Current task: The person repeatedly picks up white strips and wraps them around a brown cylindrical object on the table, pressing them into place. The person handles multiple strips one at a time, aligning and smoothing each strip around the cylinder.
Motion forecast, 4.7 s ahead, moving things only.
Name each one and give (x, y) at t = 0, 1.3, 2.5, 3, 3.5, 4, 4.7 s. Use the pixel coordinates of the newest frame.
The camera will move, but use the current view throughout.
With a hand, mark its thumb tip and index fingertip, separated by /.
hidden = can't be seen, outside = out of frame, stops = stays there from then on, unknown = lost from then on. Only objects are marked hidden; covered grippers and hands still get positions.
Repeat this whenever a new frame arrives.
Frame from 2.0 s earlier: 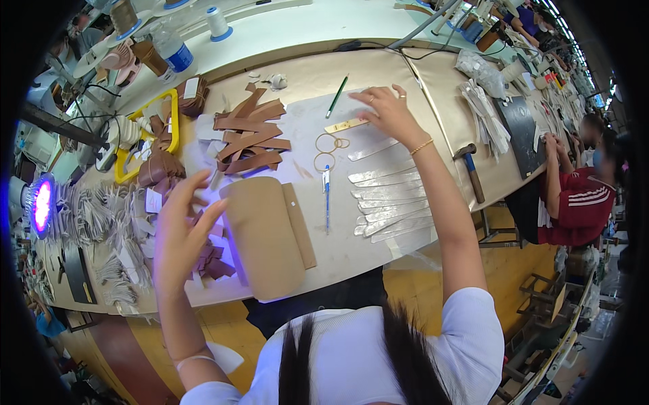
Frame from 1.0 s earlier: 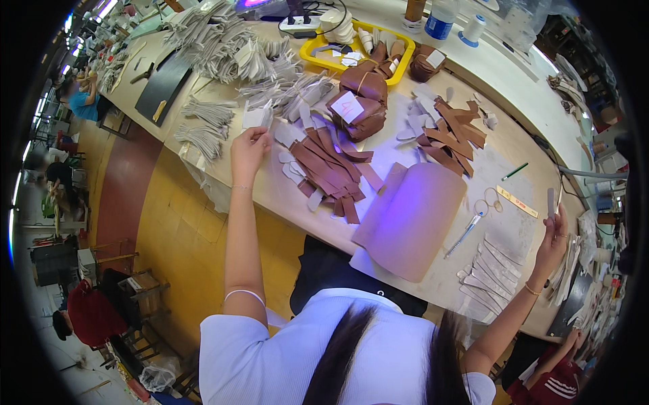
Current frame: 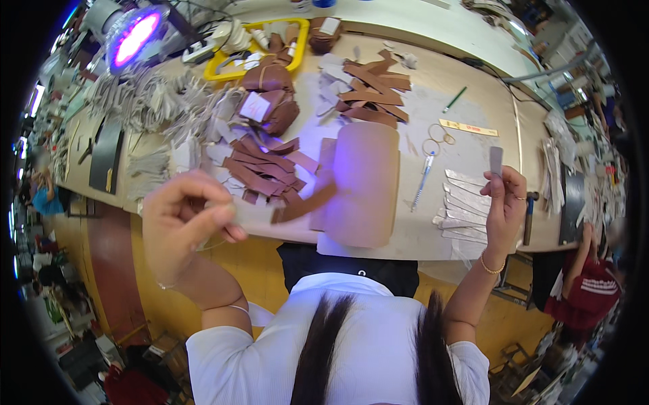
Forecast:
shiny white strip: (496, 168) (369, 217) (374, 225) (368, 227) (365, 233) (358, 234) (355, 235)
brown leather strap with white tab: (298, 209) hidden hidden hidden (364, 223) (360, 227) (355, 229)
left hand: (229, 211)/(228, 192) (342, 210)/(350, 204) (339, 215)/(342, 206) (340, 214)/(334, 193) (314, 217)/(309, 195) (318, 215)/(311, 195) (313, 219)/(304, 195)
right hand: (497, 177)/(497, 169) (374, 217)/(381, 219) (382, 225)/(391, 222) (380, 228)/(397, 227) (396, 228)/(403, 229) (386, 225)/(394, 225) (391, 216)/(392, 212)

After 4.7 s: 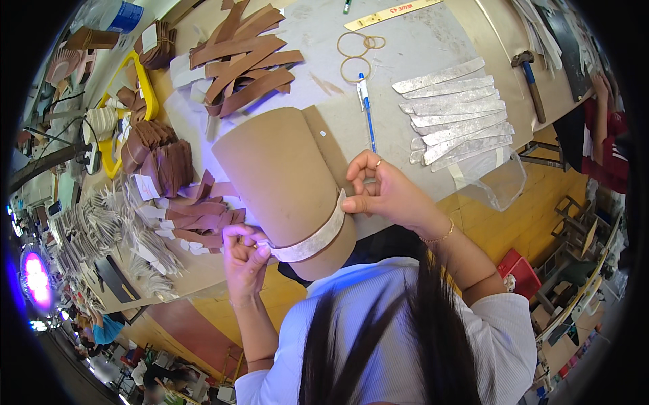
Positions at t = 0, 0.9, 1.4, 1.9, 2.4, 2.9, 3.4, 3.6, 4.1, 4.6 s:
shiny white strip: (317, 241) (324, 222) (324, 229) (271, 240) (157, 158) stops
shiny white strip: (439, 76) (439, 76) (439, 76) (439, 76) (439, 76) (429, 81) (426, 77) (431, 79) (434, 59) (335, 215)
brown leather strap with white tab: (314, 234) hidden hidden hidden hidden hidden hidden hidden (184, 283) (311, 221)
left hand: (268, 249)/(246, 229) (271, 245)/(246, 231) (272, 243)/(261, 221) (176, 246)/(171, 229) (132, 188)/(132, 176) (174, 232)/(173, 230) (174, 231)/(168, 228) (174, 223)/(161, 222) (178, 318)/(168, 307) (258, 232)/(271, 219)
right hand: (345, 198)/(348, 185) (319, 302)/(276, 266) (378, 210)/(352, 157) (422, 144)/(390, 122) (398, 140)/(389, 123) (440, 88)/(434, 77) (441, 83)/(433, 70) (442, 78)/(437, 69) (450, 69)/(450, 62) (346, 212)/(353, 205)

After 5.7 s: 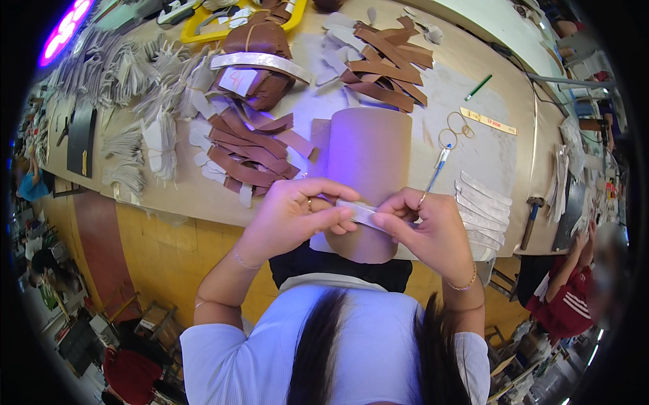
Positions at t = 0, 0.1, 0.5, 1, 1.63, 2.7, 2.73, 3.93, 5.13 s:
shiny white strip: (372, 218) (374, 218) (377, 220) (374, 217) (365, 222) (348, 223) (352, 221) (342, 206) (288, 81)
shiny white strip: (487, 188) (487, 188) (487, 188) (487, 188) (487, 188) (487, 188) (487, 188) (487, 188) (471, 183)
brown leather strap with white tab: hidden hidden (383, 211) (381, 209) (365, 214) (350, 215) (353, 213) hidden hidden
left hand: (344, 212)/(351, 196) (344, 211)/(349, 193) (339, 211)/(340, 184) (327, 208)/(312, 174) (310, 208)/(294, 178) (303, 210)/(286, 178) (303, 211)/(287, 178) (312, 197)/(295, 164) (184, 79)/(195, 57)
right hand: (378, 219)/(384, 216) (383, 222)/(387, 213) (388, 222)/(398, 212) (391, 225)/(411, 212) (397, 215)/(402, 211) (380, 204)/(383, 196) (382, 206)/(383, 199) (358, 262)/(368, 203) (477, 189)/(480, 184)

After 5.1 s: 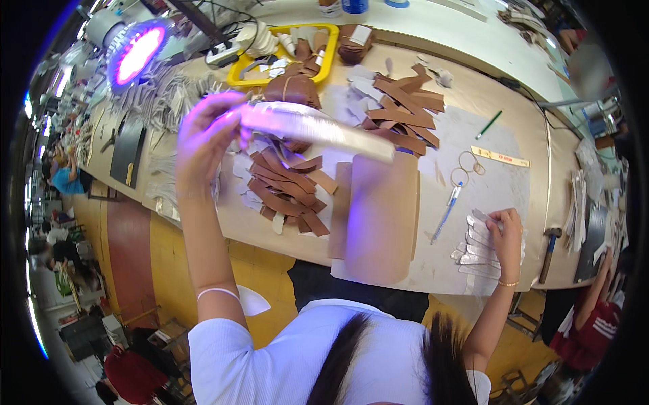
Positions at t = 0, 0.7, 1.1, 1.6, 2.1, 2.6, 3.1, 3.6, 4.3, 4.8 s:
shiny white strip: (316, 128) (295, 103) stops
shiny white strip: (487, 219) (511, 204) (511, 211) (523, 221) (380, 248) (381, 247) (388, 253) (382, 253) (373, 256) (369, 256)
brown leather strap with white tab: hidden (277, 183) (280, 184) (408, 264) hidden hidden hidden (387, 243) (377, 247) (373, 248)
left hand: (235, 120)/(244, 103) (244, 170)/(237, 165) (243, 179)/(233, 179) (338, 240)/(341, 222) (343, 211)/(364, 229) (360, 238)/(367, 229) (351, 235)/(353, 222) (350, 235)/(340, 213) (330, 229)/(320, 209) (329, 233)/(319, 210)
right hand: (492, 224)/(495, 218) (514, 210)/(514, 207) (516, 218)/(517, 215) (519, 228)/(524, 221) (386, 248)/(393, 248) (386, 247)/(395, 247) (398, 255)/(406, 252) (396, 252)/(413, 253) (406, 248)/(411, 252) (408, 238)/(407, 245)

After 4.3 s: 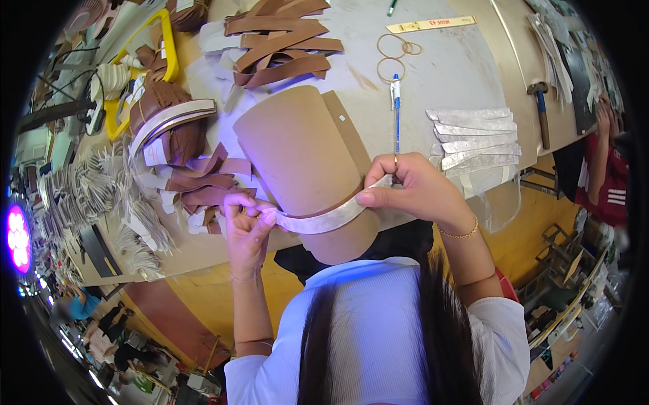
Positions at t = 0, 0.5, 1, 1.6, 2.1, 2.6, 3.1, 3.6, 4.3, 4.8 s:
shiny white strip: (331, 220) (327, 221) (337, 212) (324, 216) (332, 207) (161, 122) stops
shiny white strip: (469, 114) (469, 114) (469, 114) (469, 114) (469, 114) (469, 114) (457, 114) (453, 114) (502, 101) (486, 99)
brown leather strap with white tab: hidden hidden hidden hidden hidden hidden hidden (211, 190) (186, 194) (176, 245)
left hand: (271, 216)/(250, 201) (271, 221)/(250, 202) (273, 225)/(252, 207) (285, 221)/(264, 209) (261, 219)/(261, 203) (120, 151)/(123, 141) (158, 202)/(158, 197) (187, 215)/(181, 216) (162, 213)/(159, 207) (144, 273)/(117, 255)
right hand: (358, 201)/(369, 196) (359, 181)/(363, 187) (383, 168)/(387, 154) (357, 283)/(326, 213) (412, 197)/(390, 130) (468, 180)/(438, 116) (479, 121)/(476, 109) (470, 124)/(472, 119) (502, 106)/(497, 103) (488, 106)/(489, 98)

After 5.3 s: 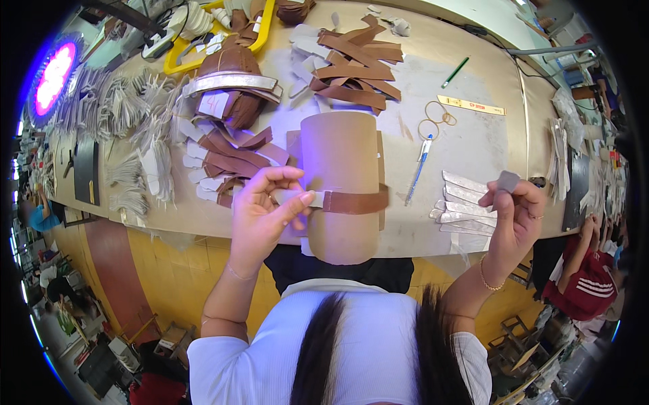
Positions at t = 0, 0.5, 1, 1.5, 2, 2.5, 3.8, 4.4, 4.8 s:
shiny white strip: (506, 184) (318, 211) (311, 204) (318, 206) (339, 206) (343, 208) (343, 216) (336, 210) (332, 211)
brown leather strap with white tab: (347, 202) (325, 200) (331, 199) (337, 199) (342, 198) (345, 200) (338, 209) (335, 202) (330, 202)
left hand: (307, 196)/(302, 174) (290, 195)/(300, 181) (299, 205)/(305, 187) (301, 206)/(304, 186) (294, 201)/(289, 180) (299, 199)/(282, 179) (287, 203)/(270, 180) (289, 204)/(274, 183) (293, 201)/(275, 181)
right hand: (497, 192)/(505, 183) (329, 210)/(335, 203) (324, 204)/(332, 198) (331, 208)/(338, 201) (360, 207)/(365, 201) (361, 206)/(381, 194) (370, 203)/(376, 195) (356, 250)/(380, 178) (336, 269)/(334, 207)

